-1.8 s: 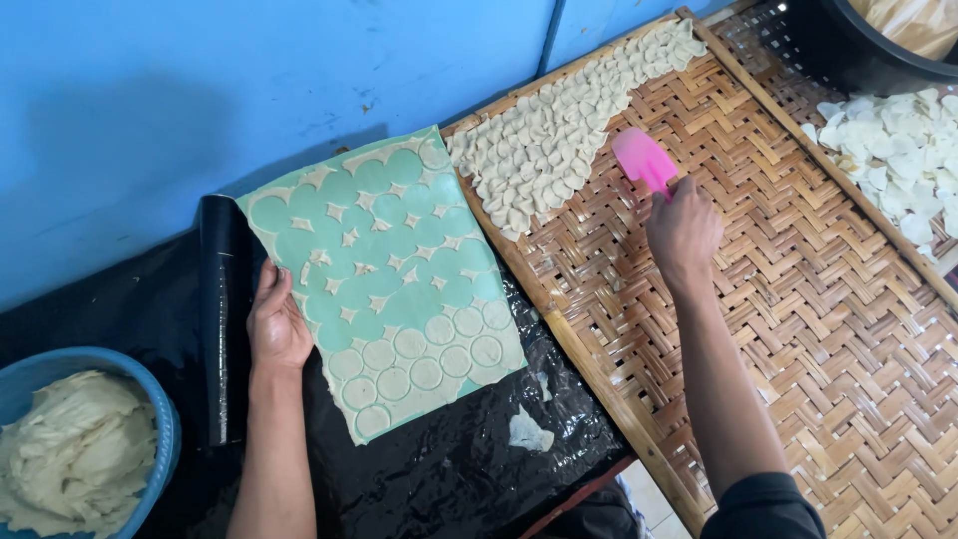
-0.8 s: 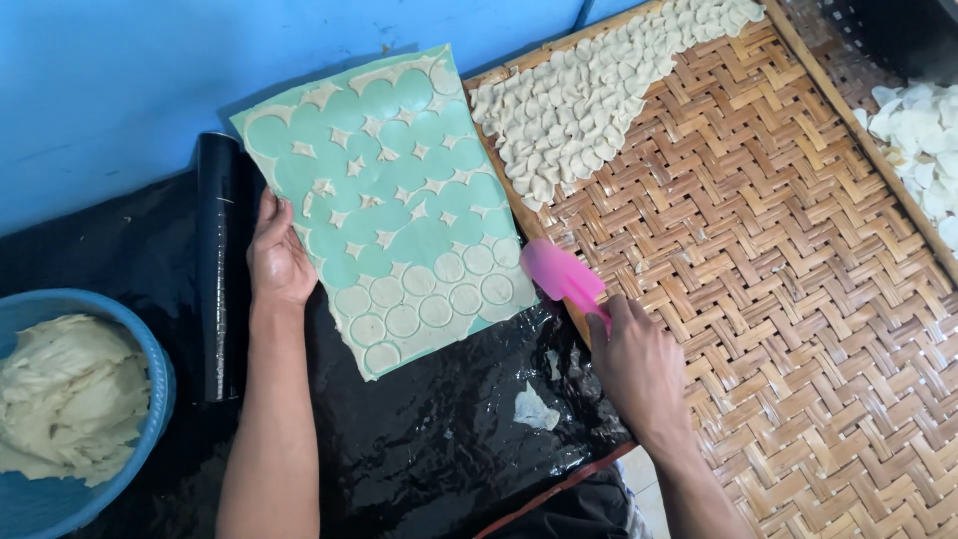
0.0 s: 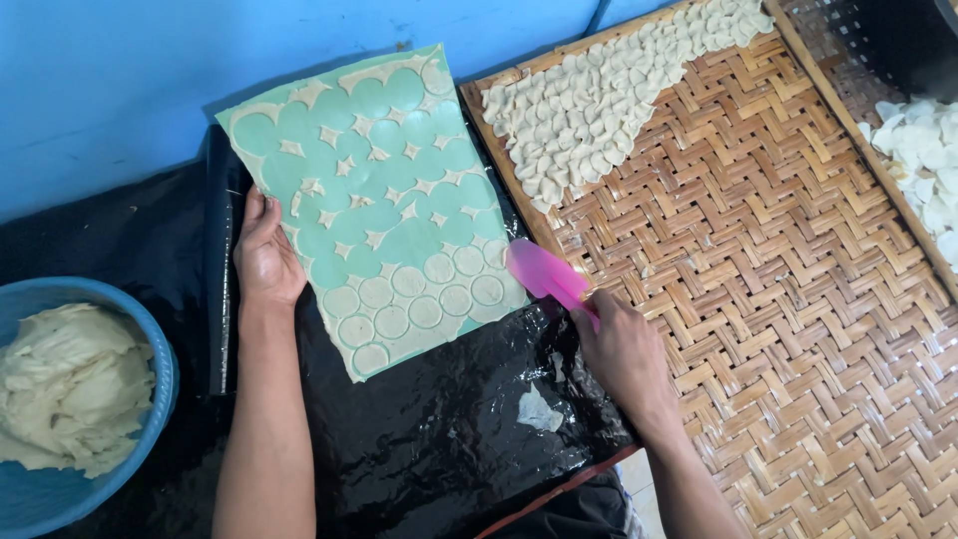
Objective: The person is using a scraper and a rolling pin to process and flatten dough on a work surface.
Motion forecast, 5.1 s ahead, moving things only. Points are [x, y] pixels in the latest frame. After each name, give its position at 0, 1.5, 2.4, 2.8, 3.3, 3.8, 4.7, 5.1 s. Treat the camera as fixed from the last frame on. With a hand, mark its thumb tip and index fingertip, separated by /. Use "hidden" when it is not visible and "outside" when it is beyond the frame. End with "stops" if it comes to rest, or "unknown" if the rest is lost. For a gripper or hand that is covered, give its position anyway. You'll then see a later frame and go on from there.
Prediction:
green plastic sheet with dough: [374, 210] [386, 219] [454, 244] [493, 283] [545, 302] [573, 313] [637, 334] [667, 336]
pink spatula scraper: [552, 279] [695, 145] [668, 281] [668, 333] [613, 383] [701, 405] [727, 440] [822, 435]
round dough piece: [497, 255] [656, 109] hidden hidden hidden hidden hidden hidden
round dough piece: [469, 260] [478, 269] [543, 271] [583, 287] [622, 268] [634, 257] [694, 280] [710, 245]
round dough piece: [440, 268] [448, 276] [517, 285] [562, 307] [613, 295] [633, 285] [692, 308] [722, 279]
round dough piece: [457, 299] [463, 309] [539, 311] [593, 326] [649, 301] [669, 281] [728, 305] [762, 259]
round dough piece: [488, 290] [494, 300] [568, 294] [616, 303] [657, 271] [667, 252] [728, 275] [748, 225]
round dough piece: [425, 311] [432, 319] [514, 328] [574, 352] [643, 328] [673, 312] [731, 336] [779, 295]
left hand: [274, 198]/[274, 166] [289, 203]/[290, 173] [344, 245]/[346, 218] [393, 317]/[421, 302] [521, 418]/[474, 348] [459, 364]/[478, 342] [522, 337]/[538, 326] [509, 394]/[532, 355]
right hand: [575, 309]/[593, 314] [702, 176]/[715, 181] [679, 332]/[682, 334] [636, 372]/[641, 372] [572, 419]/[548, 414] [628, 410]/[631, 416] [667, 416]/[662, 424] [726, 413]/[732, 425]

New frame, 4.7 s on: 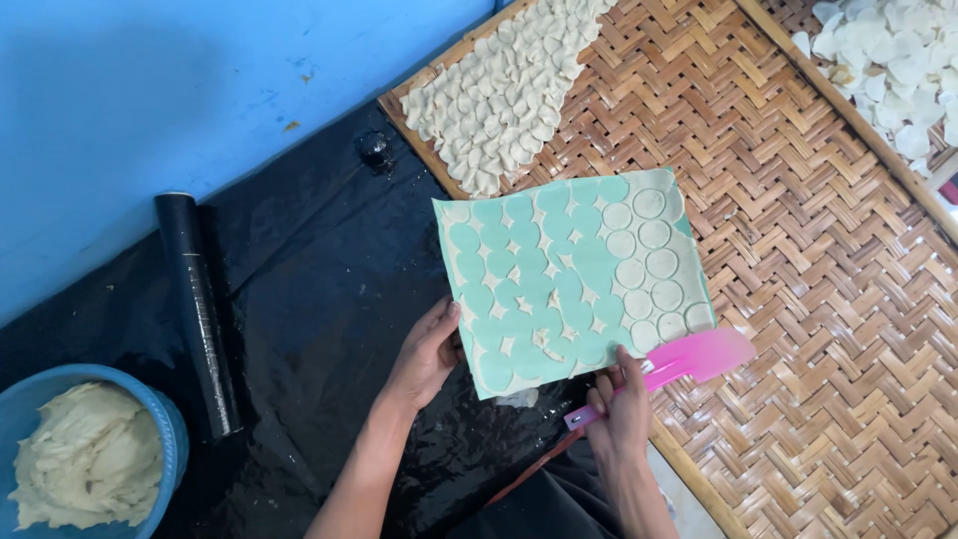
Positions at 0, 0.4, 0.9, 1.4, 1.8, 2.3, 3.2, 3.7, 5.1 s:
green plastic sheet with dough: [575, 280] [598, 276] [524, 312] [469, 306] [471, 306] [464, 304] [451, 298] stops
pink spatula scraper: [681, 362] [759, 340] [681, 211] [549, 242] [539, 244] [514, 259] [457, 283] [480, 263] [419, 326]
round dough piece: [618, 216] [620, 180] [452, 229] [402, 250] [401, 251] [397, 247] [386, 243] stops
round dough piece: [621, 244] [637, 209] [487, 230] [430, 245] [431, 246] [424, 242] [414, 238] stops
round dough piece: [654, 234] [670, 182] [480, 188] [417, 212] [418, 213] [412, 207] [403, 205] stops
round dough piece: [648, 204] [650, 151] [440, 188] [383, 217] [384, 220] [378, 213] [368, 212] stops
round dough piece: [662, 264] [692, 214] [519, 186] [448, 204] [446, 205] [441, 200] [431, 198] stops
left hand: [455, 305]/[478, 292] [452, 360]/[476, 320] [427, 316]/[446, 304] [400, 327]/[416, 313] [404, 327]/[417, 313] [398, 326]/[412, 316] [385, 320]/[399, 308] [385, 319]/[396, 305] [380, 315]/[394, 301]
right hand: [623, 351]/[620, 359] [671, 338]/[676, 348] [625, 273]/[614, 278] [536, 293]/[545, 282] [527, 298]/[550, 294] [523, 301]/[522, 274] [508, 313]/[502, 293] [503, 307]/[495, 288] [490, 355]/[459, 298]

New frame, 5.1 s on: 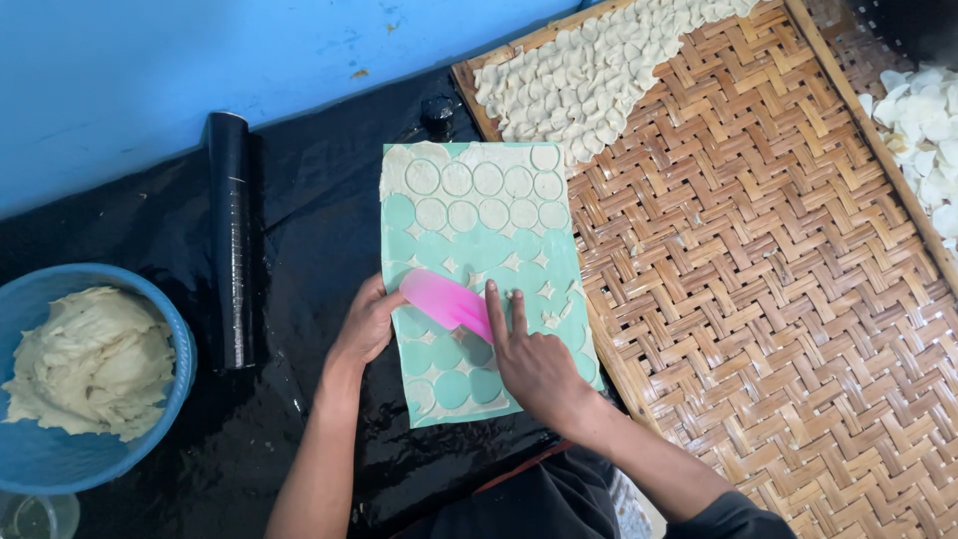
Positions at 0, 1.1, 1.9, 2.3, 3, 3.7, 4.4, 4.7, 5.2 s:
pink spatula scraper: [452, 305] [510, 238] [446, 238] [407, 231] [450, 211] [481, 228] [478, 221] [476, 221] [553, 201]
round dough piece: [431, 214] [433, 217] [425, 215] [422, 204] [422, 204] [422, 202] [422, 203] [429, 201] [516, 176]
left hand: [411, 285]/[426, 275] [413, 290]/[424, 265] [409, 293]/[420, 267] [406, 280]/[399, 245] [404, 285]/[410, 264] [392, 276]/[335, 231] [400, 279]/[333, 235] [390, 276]/[335, 234] [381, 278]/[344, 237]
right hand: [517, 350]/[500, 286] [520, 298]/[551, 240] [472, 298]/[468, 273] [443, 291]/[435, 263] [463, 262]/[468, 250] [514, 283]/[513, 251] [514, 270]/[514, 243] [517, 270]/[517, 246] [582, 261]/[577, 241]

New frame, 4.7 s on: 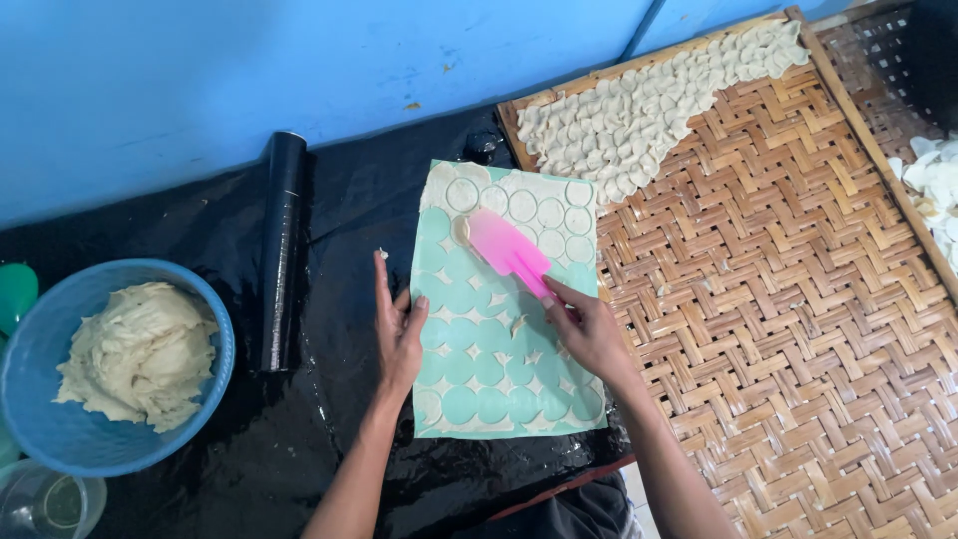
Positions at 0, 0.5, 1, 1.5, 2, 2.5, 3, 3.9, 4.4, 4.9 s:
green plastic sheet with dough: [509, 299] [507, 307] [519, 313] [529, 315] [533, 316] [535, 319] [540, 322] stops
pink spatula scraper: [509, 252] [584, 238] [725, 170] [718, 164] [654, 212] [588, 285] [579, 276] [679, 213] [724, 158] [747, 163]
round dough piece: [465, 231] [550, 212] [702, 127] [691, 126] hidden hidden hidden hidden hidden hidden
round dough piece: hidden [495, 238] [512, 239] [524, 246] [529, 249] [527, 251] [530, 253] [664, 176] [703, 124] [699, 129]
round dough piece: [494, 199] [495, 202] [515, 200] [530, 209] [537, 215] stops
round dough piece: [463, 195] [464, 195] [483, 192] [501, 198] [507, 203] stops
round dough piece: [522, 205] [525, 205] [551, 207] [564, 217] [566, 225] stops
left hand: [424, 298]/[376, 255] [415, 299]/[383, 258] [423, 291]/[407, 252] [435, 286]/[426, 250] [436, 287]/[437, 244] stops
right hand: [546, 301]/[547, 279] [609, 298]/[605, 277] [724, 217]/[728, 205] [719, 202]/[728, 191] [675, 273]/[680, 251] [614, 342]/[616, 315] [606, 328]/[609, 304] [689, 271]/[691, 252] [726, 197]/[731, 191] [745, 202]/[756, 189]

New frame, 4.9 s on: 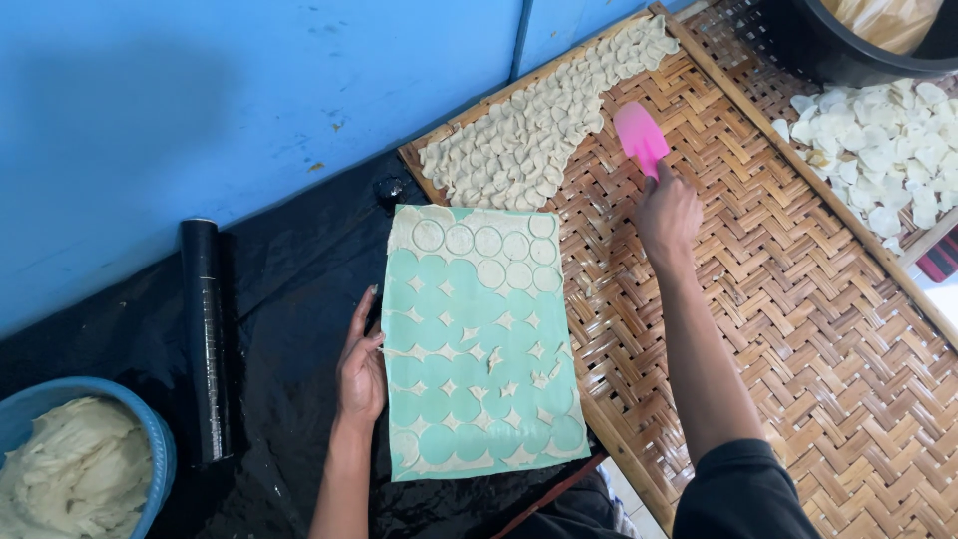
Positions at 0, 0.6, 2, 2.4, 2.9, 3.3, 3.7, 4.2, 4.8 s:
pink spatula scraper: [644, 141] [515, 254] [514, 259] [572, 216] [638, 124] [644, 137] [629, 140] [491, 248] [490, 246]
round dough piece: [458, 240] [460, 240] [466, 239] [542, 187] [610, 96] [606, 108] hidden hidden hidden
right hand: [651, 177]/[660, 163] [548, 301]/[548, 276] [551, 309]/[548, 290] [595, 270]/[593, 252] [647, 162]/[653, 155] [653, 168]/[659, 158] [645, 183]/[650, 167] [527, 293]/[527, 269] [521, 290]/[520, 268]

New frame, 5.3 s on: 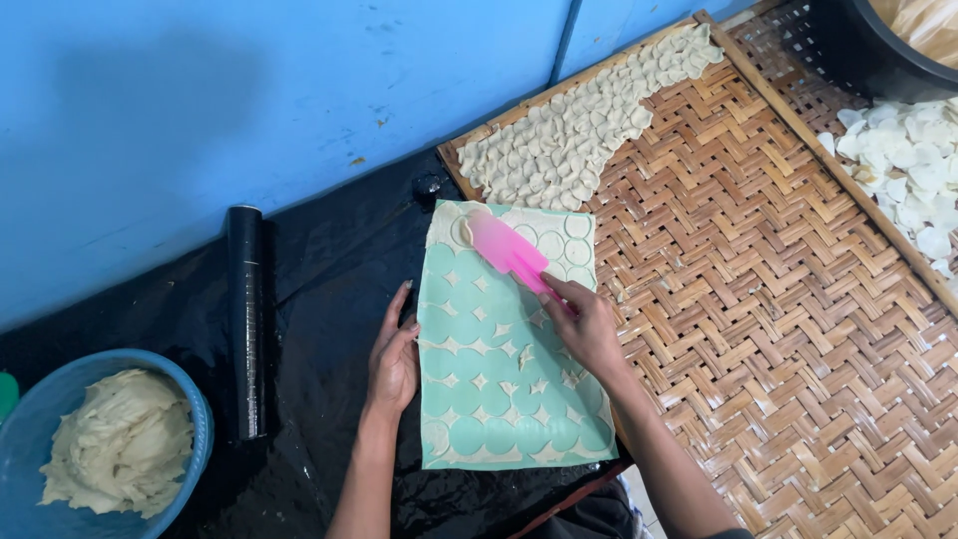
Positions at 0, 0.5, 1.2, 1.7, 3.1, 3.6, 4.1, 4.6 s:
pink spatula scraper: [509, 252] [592, 210] [674, 124] [693, 118] [566, 264] [561, 266] [613, 229] [695, 105]
round dough piece: [467, 231] [559, 180] [652, 100] [645, 106] hidden hidden hidden hidden
round dough piece: hidden [526, 237] [525, 239] [523, 240] [521, 237] [523, 238] [588, 195] [671, 78]
right hand: [542, 298]/[542, 277] [613, 263]/[612, 244] [682, 157]/[689, 151] [702, 156]/[711, 142] [590, 310]/[594, 289] [586, 318]/[587, 299] [634, 285]/[628, 269] [699, 143]/[705, 137]

